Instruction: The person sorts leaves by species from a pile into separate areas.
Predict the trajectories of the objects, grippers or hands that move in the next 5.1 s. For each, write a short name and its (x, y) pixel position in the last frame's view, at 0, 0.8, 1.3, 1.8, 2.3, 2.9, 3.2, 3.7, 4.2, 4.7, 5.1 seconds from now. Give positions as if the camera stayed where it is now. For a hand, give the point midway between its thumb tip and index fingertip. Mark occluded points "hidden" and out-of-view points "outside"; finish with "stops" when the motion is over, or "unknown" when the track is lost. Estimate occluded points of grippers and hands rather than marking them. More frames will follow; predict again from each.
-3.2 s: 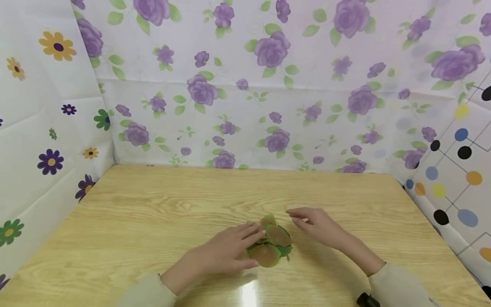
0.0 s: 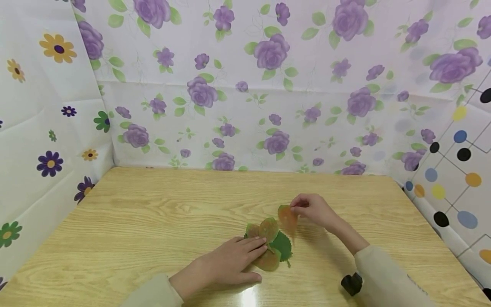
orange-brown leaf with green edge: (288, 220) (324, 202) (338, 201) (345, 201) stops
orange-brown leaf with green edge: (269, 229) (269, 229) (269, 229) (269, 229) (269, 229) (271, 231) (271, 229) (271, 231) (269, 224) (267, 206) (277, 196)
left hand: (262, 259) (261, 259) (261, 258) (261, 258) (262, 252) (262, 240) (263, 230) (264, 226) (261, 215) (259, 203) (268, 191)
right hand: (287, 207) (324, 193) (340, 194) stops

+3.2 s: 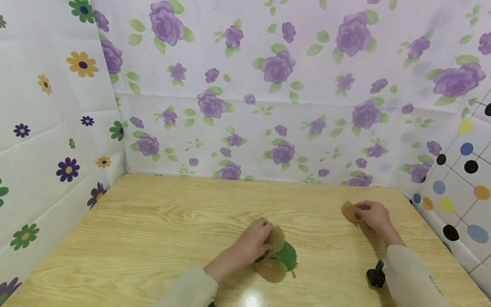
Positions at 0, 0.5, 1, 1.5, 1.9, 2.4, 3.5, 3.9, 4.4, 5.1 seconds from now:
orange-brown leaf with green edge: (276, 238) (276, 240) (274, 233) (272, 216) (283, 205) (311, 202) (330, 210) stops
left hand: (268, 239) (270, 236) (266, 224) (264, 212) (274, 200) (301, 197) (319, 204) (314, 205) (314, 201) (294, 220)

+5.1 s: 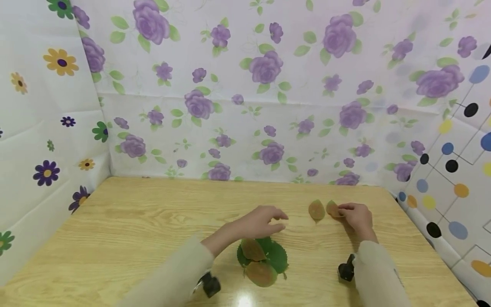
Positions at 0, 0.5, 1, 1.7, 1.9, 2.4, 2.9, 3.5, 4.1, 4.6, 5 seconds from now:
orange-brown leaf with green edge: (261, 274) (261, 274) (261, 274) (261, 274) (261, 274) (257, 275) (261, 275) (262, 274) (271, 274) (281, 245) (284, 224)
left hand: (282, 221) (254, 252) (251, 257) (249, 267) (248, 268) unknown
right hand: (335, 207) (335, 206) (336, 204) (294, 219) (274, 245) (260, 270) (263, 270) (262, 265) (265, 252) (271, 227) (279, 208)

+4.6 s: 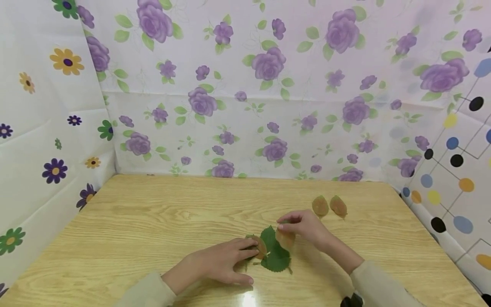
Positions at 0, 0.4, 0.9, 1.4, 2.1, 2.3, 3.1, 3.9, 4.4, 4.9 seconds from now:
orange-brown leaf with green edge: (285, 240) (288, 219) (299, 207) (305, 202) stops
orange-brown leaf with thin stem: (260, 247) (260, 247) (260, 247) (260, 247) (260, 247) (260, 247) (259, 249) (258, 248) (257, 228) (261, 207)
right hand: (275, 222) (282, 204) (293, 195) (301, 193) stops

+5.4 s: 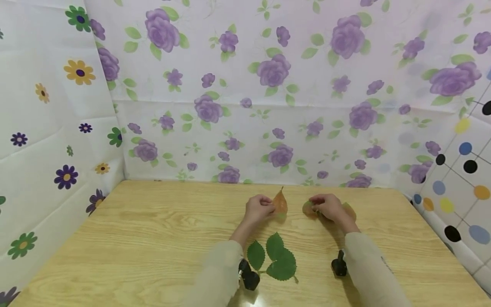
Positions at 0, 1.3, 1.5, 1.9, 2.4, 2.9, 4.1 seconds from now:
orange-brown leaf with thin stem: (279, 206) (294, 209) stops
left hand: (269, 204) (284, 208) (284, 208) (284, 205) (281, 211) (267, 232) (256, 251)
right hand: (305, 203) (306, 203) (306, 203) (306, 203) (307, 202) (306, 198) (275, 256)

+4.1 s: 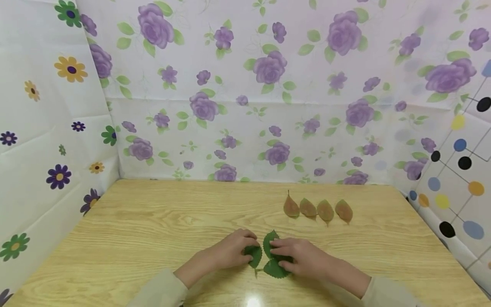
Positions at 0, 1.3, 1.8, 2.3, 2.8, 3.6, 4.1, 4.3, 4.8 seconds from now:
dark green serrated leaf: (254, 254) (250, 244) (231, 225) (198, 210) (182, 210) stops
left hand: (253, 249) (248, 236) (231, 216) (198, 203) (180, 204) stops

